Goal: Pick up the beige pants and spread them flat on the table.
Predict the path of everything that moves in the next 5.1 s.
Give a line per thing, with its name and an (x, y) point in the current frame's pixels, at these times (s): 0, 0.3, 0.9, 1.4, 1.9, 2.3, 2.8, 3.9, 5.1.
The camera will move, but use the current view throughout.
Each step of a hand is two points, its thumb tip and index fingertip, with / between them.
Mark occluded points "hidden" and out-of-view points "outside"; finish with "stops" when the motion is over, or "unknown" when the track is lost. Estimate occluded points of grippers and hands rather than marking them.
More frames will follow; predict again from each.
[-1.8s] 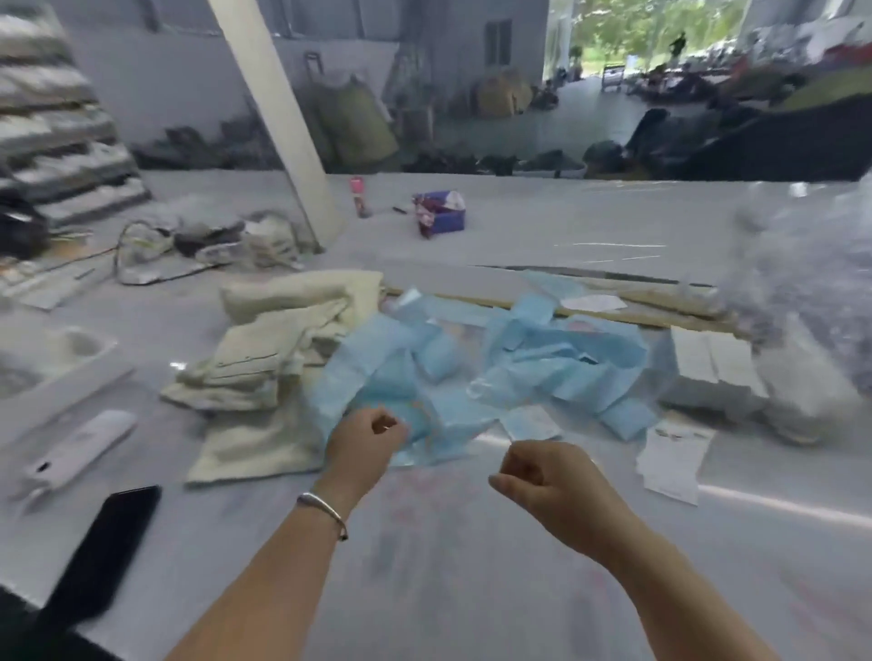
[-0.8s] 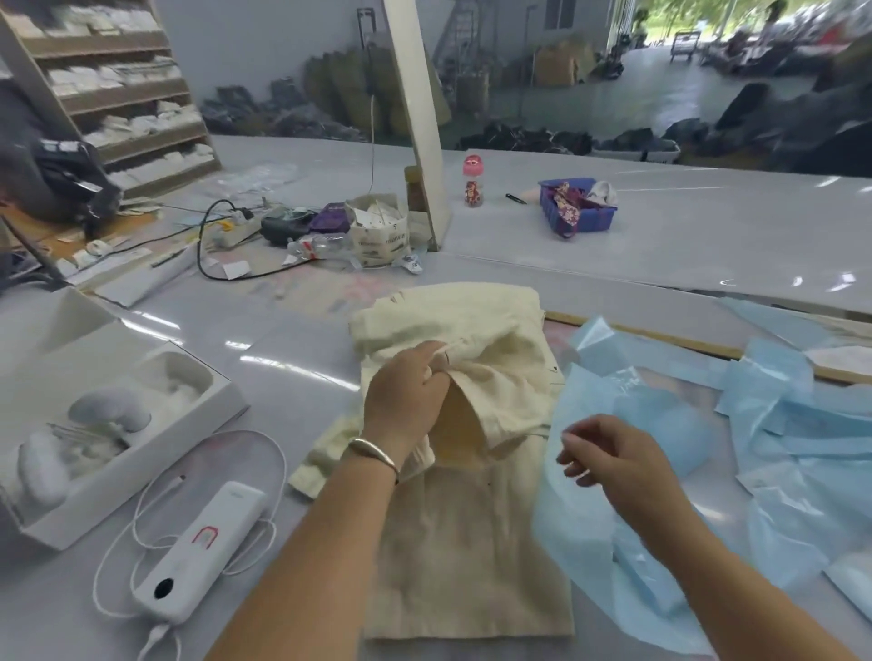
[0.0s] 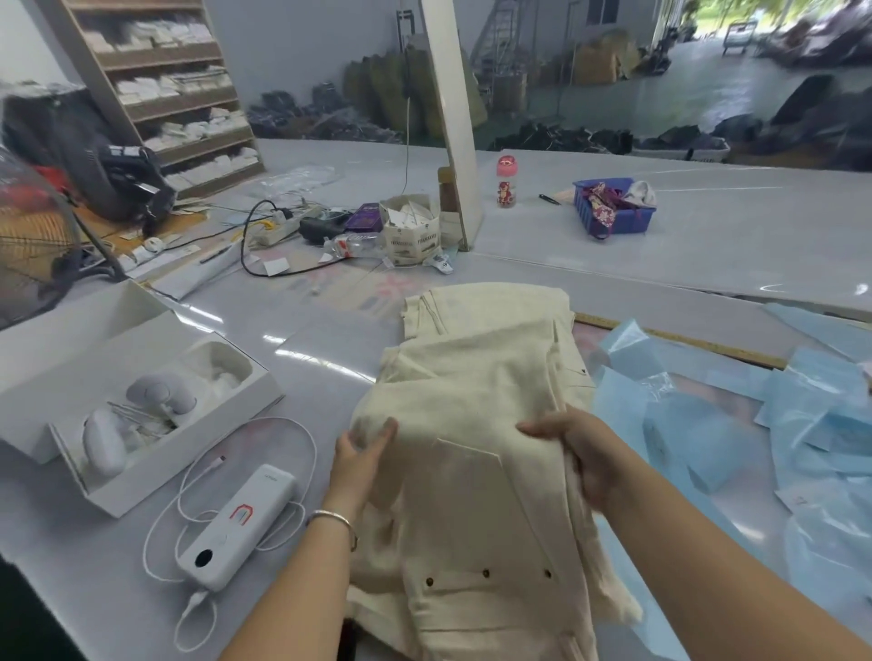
beige pants: (477, 491) (482, 479) (669, 615) outside hidden outside outside outside outside
left hand: (398, 419)/(366, 432) (397, 402)/(389, 411) unknown
right hand: (518, 438)/(505, 416) (528, 428)/(521, 435) unknown

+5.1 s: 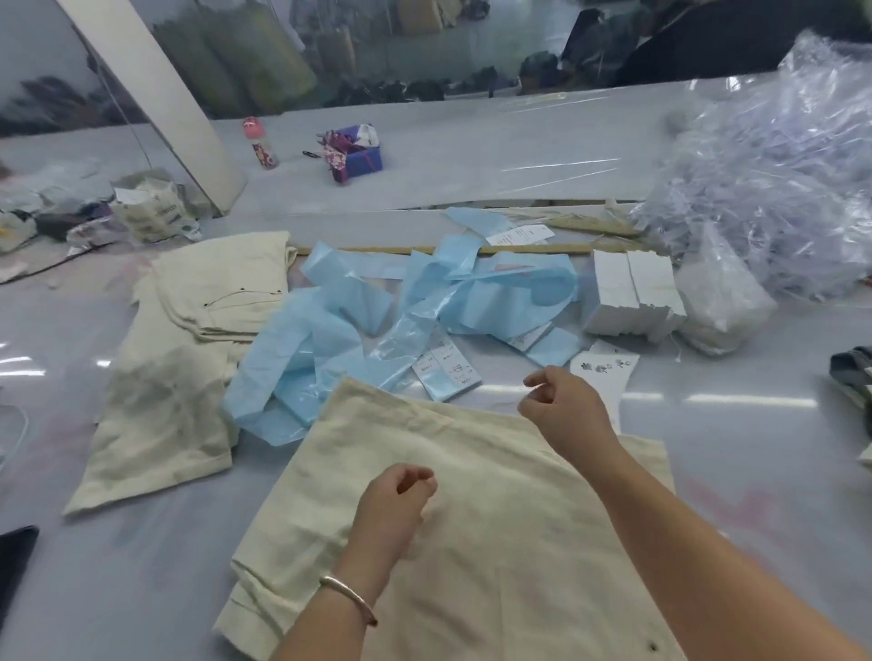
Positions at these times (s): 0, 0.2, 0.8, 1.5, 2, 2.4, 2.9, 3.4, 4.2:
blue backing strip with labels: (444, 369) (444, 369) (435, 359) (422, 359) (423, 362) stops
small white size sticker: hidden hidden hidden (434, 379) (435, 378) (435, 371) (481, 356) (493, 355) (497, 367)
left hand: (431, 478)/(435, 475) (403, 430)/(408, 425) (407, 371)/(411, 383) (420, 358)/(429, 356) (420, 358)/(430, 361) (419, 356)/(430, 361) (418, 357)/(403, 344) (482, 356)/(478, 359) (475, 380)/(479, 365)
right hand: (525, 401)/(524, 385) (472, 379)/(497, 359) (447, 354)/(462, 318) (428, 362)/(428, 353) (426, 359)/(426, 354) (434, 363)/(429, 359) (511, 360)/(498, 351) (533, 366)/(507, 352) (578, 391)/(598, 354)

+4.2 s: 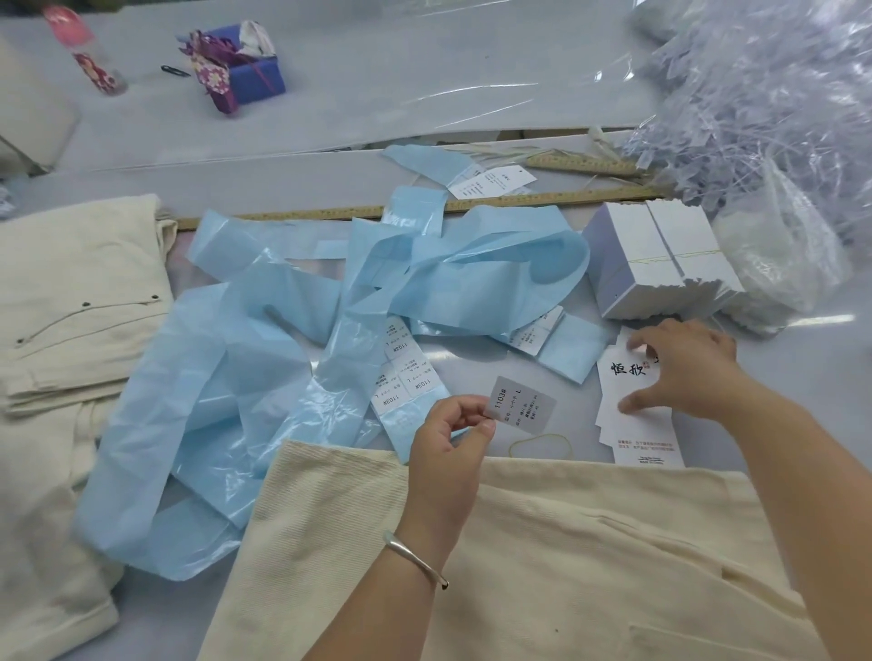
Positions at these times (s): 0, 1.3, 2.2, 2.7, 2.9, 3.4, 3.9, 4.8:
small white size sticker: (520, 405) (530, 417) (712, 588) outside outside outside outside outside
white hang tag with black characters: (638, 409) (616, 412) (839, 609) outside outside outside hidden hidden
left hand: (488, 423)/(496, 406) (499, 430)/(505, 419) (696, 588)/(667, 571) outside outside outside outside outside
right hand: (613, 406)/(627, 348) (600, 392)/(647, 371) (776, 571)/(765, 466) outside outside outside outside unknown

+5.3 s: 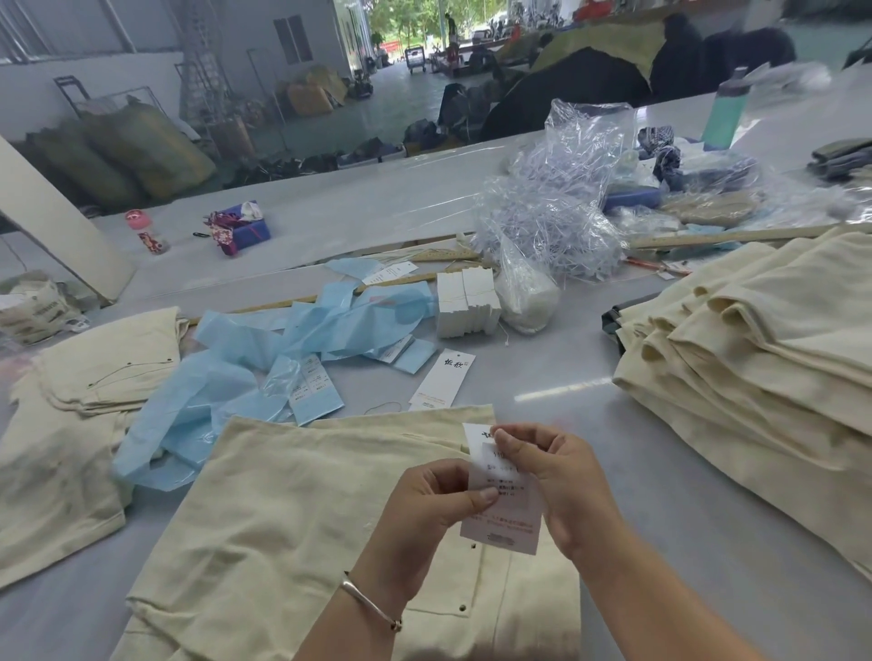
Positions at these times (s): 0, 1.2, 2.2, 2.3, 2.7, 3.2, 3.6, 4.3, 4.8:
small white size sticker: (501, 480) (425, 401) (433, 424) (425, 432) (459, 469) (510, 492) hidden hidden hidden
white hang tag with black characters: (501, 489) (419, 381) (427, 409) (420, 417) (452, 461) (509, 485) (543, 513) (606, 540) (640, 555)
thin plastic tag fastener: hidden hidden hidden (528, 386) (484, 407) (510, 407) (519, 442) (540, 467) (596, 461)
left hand: (495, 494)/(502, 484) (422, 392)/(434, 401) (448, 413)/(445, 418) (444, 425)/(437, 420) (451, 411)/(467, 418) (489, 408)/(522, 419) (535, 454)/(531, 457) (526, 452)/(532, 461) (550, 504)/(541, 484)
right hand: (492, 438)/(489, 434) (507, 338)/(513, 342) (513, 392)/(520, 400) (514, 387)/(520, 392) (492, 414)/(487, 404) (512, 414)/(517, 399) (524, 450)/(530, 434) (542, 469)/(549, 481) (596, 456)/(599, 464)

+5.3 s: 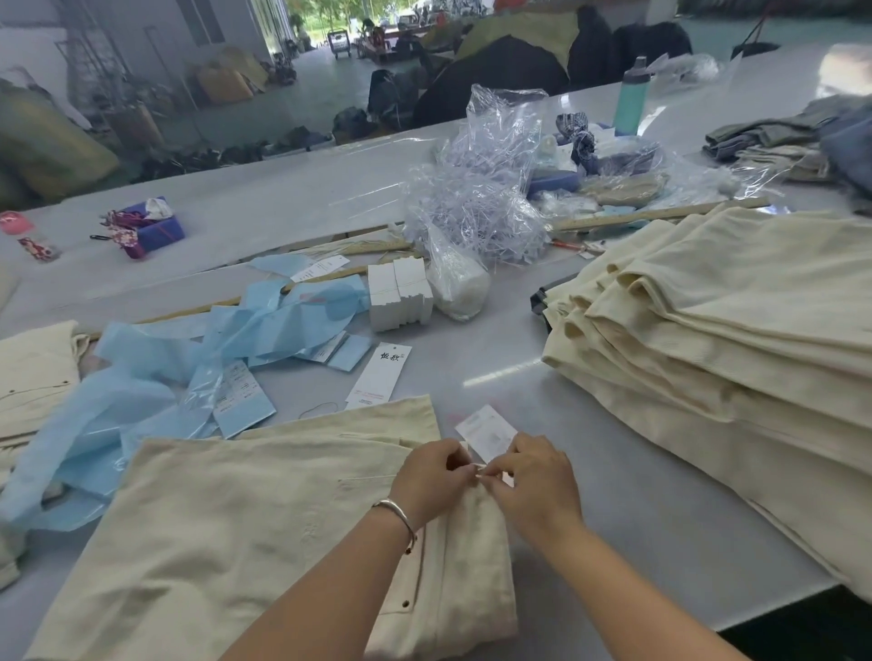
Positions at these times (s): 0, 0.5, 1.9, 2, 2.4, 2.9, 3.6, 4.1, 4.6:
beige pants: (293, 538) (291, 516) (311, 505) stops
small white size sticker: (486, 436) (461, 406) (490, 412) (490, 412) (490, 412) (490, 412) (490, 412) hidden hidden
white hang tag with black characters: (490, 439) (468, 409) (490, 413) (490, 413) (490, 413) (490, 413) (490, 413) (499, 425) (501, 439)
thin plastic tag fastener: (478, 469) (469, 456) (490, 469) (491, 468) (495, 464) (488, 459) (484, 460) (491, 432) (482, 426)
left hand: (474, 467)/(470, 473) (463, 449)/(464, 466) (472, 445)/(479, 445) (472, 447)/(479, 441) (481, 448)/(487, 443) (481, 455)/(491, 449) (464, 444)/(471, 437) (475, 433)/(477, 430) (469, 426)/(473, 428)
right hand: (480, 461)/(475, 459) (475, 489)/(471, 485) (494, 466)/(490, 464) (494, 470)/(492, 467) (502, 480)/(507, 485) (496, 469)/(481, 462) (513, 454)/(504, 456) (503, 436)/(502, 433) (491, 422)/(485, 407)

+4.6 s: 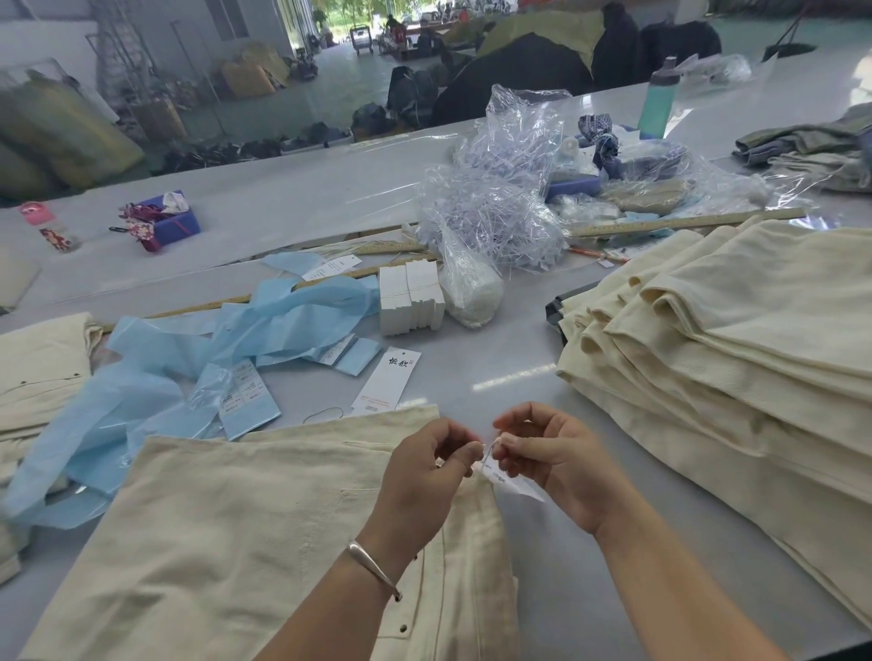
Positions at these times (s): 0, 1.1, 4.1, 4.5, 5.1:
beige pants: (293, 538) (293, 538) outside hidden outside
white hang tag with black characters: (511, 478) (518, 485) hidden hidden outside
right hand: (500, 443)/(494, 427) (492, 453)/(498, 445) (726, 571)/(782, 468) unknown

